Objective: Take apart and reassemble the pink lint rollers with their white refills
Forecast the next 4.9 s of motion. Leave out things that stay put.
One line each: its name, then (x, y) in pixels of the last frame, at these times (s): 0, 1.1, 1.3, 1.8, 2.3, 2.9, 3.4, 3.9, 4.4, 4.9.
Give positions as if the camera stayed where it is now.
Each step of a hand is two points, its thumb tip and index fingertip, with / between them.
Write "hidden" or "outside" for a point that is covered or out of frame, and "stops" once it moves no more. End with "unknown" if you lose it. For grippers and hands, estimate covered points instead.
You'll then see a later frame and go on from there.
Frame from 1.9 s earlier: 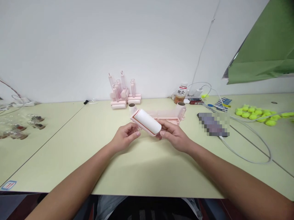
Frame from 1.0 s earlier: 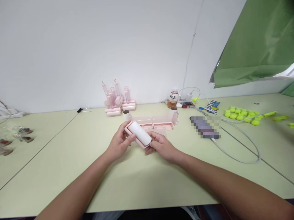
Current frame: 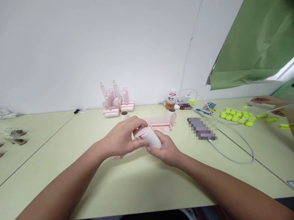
white refill roll: (151, 137) (152, 140) (154, 131) (166, 130) (155, 131) (151, 140) (151, 144) (151, 144) (159, 128) (155, 129)
pink roller frame: (141, 134) (141, 144) (141, 138) (126, 159) (114, 151) (114, 136) stops
translucent pink roller handle: (127, 154) (135, 160) (136, 154) (114, 157) (104, 153) (104, 146) stops
small pink hanging loop cap: (116, 158) (124, 172) (126, 164) hidden hidden (91, 153) stops
round pink end cap: (144, 131) (147, 124) (147, 123) (162, 119) (149, 123) (141, 137) (141, 144) (139, 144) (145, 147) (145, 150)
left hand: (146, 142)/(147, 132) (147, 141)/(139, 134) (149, 134)/(141, 128) (133, 140)/(134, 143) (119, 137)/(119, 135) (140, 140)/(143, 133) (140, 148)/(144, 143) (138, 146)/(142, 142) (144, 151)/(146, 142) (151, 156)/(152, 155)
right hand: (147, 148)/(146, 139) (147, 144)/(144, 135) (150, 138)/(149, 128) (168, 130)/(160, 130) (155, 131)/(151, 129) (148, 144)/(145, 139) (150, 149)/(145, 144) (149, 149)/(145, 145) (158, 125)/(156, 130) (156, 127)/(155, 131)

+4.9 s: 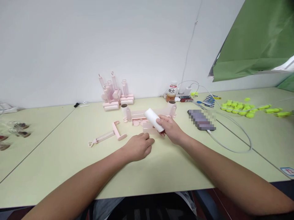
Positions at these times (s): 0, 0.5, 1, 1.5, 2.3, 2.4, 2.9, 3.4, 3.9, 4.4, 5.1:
white refill roll: (155, 120) (155, 120) (148, 129) (143, 125) (142, 120) (142, 120) (135, 116) (136, 117) stops
round pink end cap: (145, 140) (145, 143) (146, 146) (146, 146) (146, 146) (146, 146) (146, 146) (146, 146) (146, 146) (146, 146) (145, 140)
round pink end cap: hidden hidden (159, 135) (154, 130) (155, 123) (156, 122) (155, 144) (153, 140) (152, 137) stops
translucent roller cover: (149, 128) (149, 128) (149, 128) (149, 128) (149, 128) (149, 128) (149, 128) (149, 128) (153, 129) (148, 128) (143, 129)
left hand: (150, 146)/(151, 146) (156, 151)/(154, 143) (140, 124)/(138, 128) (137, 121)/(134, 126) (135, 120)/(132, 125) (135, 121)/(132, 126) (128, 116)/(125, 122) stops
right hand: (155, 119)/(154, 122) (155, 118)/(154, 122) (152, 125)/(143, 125) (154, 130)/(143, 121) (156, 124)/(151, 118) (156, 123)/(152, 117) (157, 146)/(157, 147) (149, 161)/(149, 154) (159, 126)/(158, 124) (160, 126)/(154, 122) (151, 143)/(148, 144)

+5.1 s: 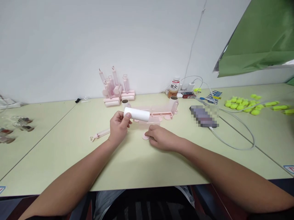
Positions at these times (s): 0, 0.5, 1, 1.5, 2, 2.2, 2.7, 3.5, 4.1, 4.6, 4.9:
white refill roll: (137, 114) (130, 106) (127, 118) stops
pink roller frame: (115, 121) (115, 121) (115, 121) (115, 121) (115, 121) (115, 121) (110, 126) (146, 137) (151, 117) (146, 123) (143, 126)
translucent pink roller handle: (104, 133) (104, 133) (104, 133) (104, 133) (104, 133) (104, 133) (102, 130) (135, 134) (143, 146) (143, 147) (145, 152)
small pink hanging loop cap: (93, 138) (93, 138) (93, 138) (93, 138) (93, 138) (93, 138) (84, 140) hidden hidden hidden hidden
round pink end cap: (152, 133) (152, 133) (152, 133) (152, 133) (150, 136) (148, 135) (147, 133) (156, 133) (163, 133) stops
left hand: (130, 113)/(127, 118) (126, 109)/(123, 113) (124, 115)/(122, 117) (127, 117)/(126, 111) (146, 145)/(141, 143) (136, 137)/(134, 137) (105, 133)/(101, 132) (142, 141)/(141, 137) (146, 149)/(147, 139) (152, 154)/(148, 133) (152, 159)/(150, 138)
right hand: (151, 139)/(148, 140) (154, 122)/(151, 118) (154, 125)/(152, 121) (156, 124)/(154, 124) (154, 137)/(153, 140) (150, 139)/(147, 139) (147, 137)/(143, 132) (147, 134)/(143, 132) (155, 122)/(155, 123) (155, 124)/(153, 124) (152, 126)/(150, 127)

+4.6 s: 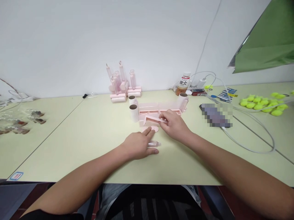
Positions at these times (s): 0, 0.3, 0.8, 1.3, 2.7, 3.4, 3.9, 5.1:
pink roller frame: (155, 120) (151, 123) (148, 129) (149, 128) (150, 127) (150, 126) stops
translucent pink roller handle: (152, 144) (154, 149) (154, 152) (151, 144) (147, 133) (147, 130) (147, 132) (145, 130)
round pink end cap: (171, 130) (171, 130) (165, 132) (159, 134) (157, 133) (156, 133) stops
left hand: (158, 151)/(155, 130) (158, 156)/(156, 136) (159, 160)/(158, 137) (149, 149)/(148, 138) (148, 138)/(143, 135) (145, 134)/(142, 132) (143, 134)/(141, 134) (143, 133)/(141, 133)
right hand: (163, 122)/(160, 121) (159, 123)/(157, 124) (158, 128)/(154, 127) (161, 138)/(155, 128) (159, 133)/(158, 135) (157, 133)/(158, 134) (157, 131)/(158, 130) (158, 125)/(158, 113)

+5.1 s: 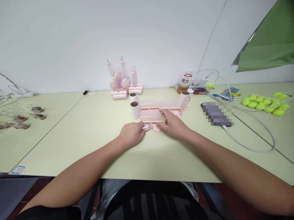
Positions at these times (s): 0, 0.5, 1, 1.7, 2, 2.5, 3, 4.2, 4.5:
translucent pink roller handle: (145, 128) (145, 127) (142, 124) (142, 123) (152, 129) (159, 133) (167, 130) (140, 115) (139, 114)
small pink hanging loop cap: hidden hidden hidden hidden hidden (144, 133) hidden (132, 120) (132, 120)
left hand: (144, 130)/(141, 131) (143, 130)/(141, 129) (144, 127)/(139, 117) (144, 126)/(138, 122) (148, 133)/(145, 129) (145, 132)/(142, 134) unknown
right hand: (158, 122)/(158, 111) (158, 124)/(158, 111) (158, 126)/(159, 111) (157, 130)/(155, 111) (152, 135)/(151, 123) (157, 140)/(150, 132) (167, 132)/(155, 132) (140, 117)/(140, 116) (139, 116)/(140, 115)

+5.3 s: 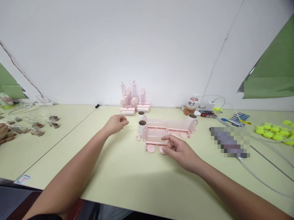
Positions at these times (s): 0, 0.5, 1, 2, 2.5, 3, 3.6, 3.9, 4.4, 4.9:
pink lint roller with white refill: (124, 102) (124, 102) (125, 101) (126, 100) (117, 96) (159, 120) (168, 142) (167, 143) (153, 127) (163, 138)
translucent roller cover: hidden hidden hidden hidden (117, 99) (161, 122) (172, 142) (178, 144) (181, 143) (180, 145)
left hand: (129, 122)/(126, 123) (126, 93)/(120, 90) (127, 98)/(124, 97) (127, 84)/(125, 82) (115, 84)/(115, 80) (131, 101)/(123, 95) (150, 142)/(153, 137) (153, 146)/(155, 142) (145, 135)/(145, 131) (153, 144)/(154, 139)
right hand: (162, 147)/(161, 142) (161, 151)/(160, 150) (161, 151)/(160, 150) (160, 155)/(157, 152) (161, 155)/(157, 152) (175, 143)/(164, 128) (171, 137)/(168, 132) (174, 136)/(169, 131) (189, 148)/(180, 136) (176, 138)/(170, 130)

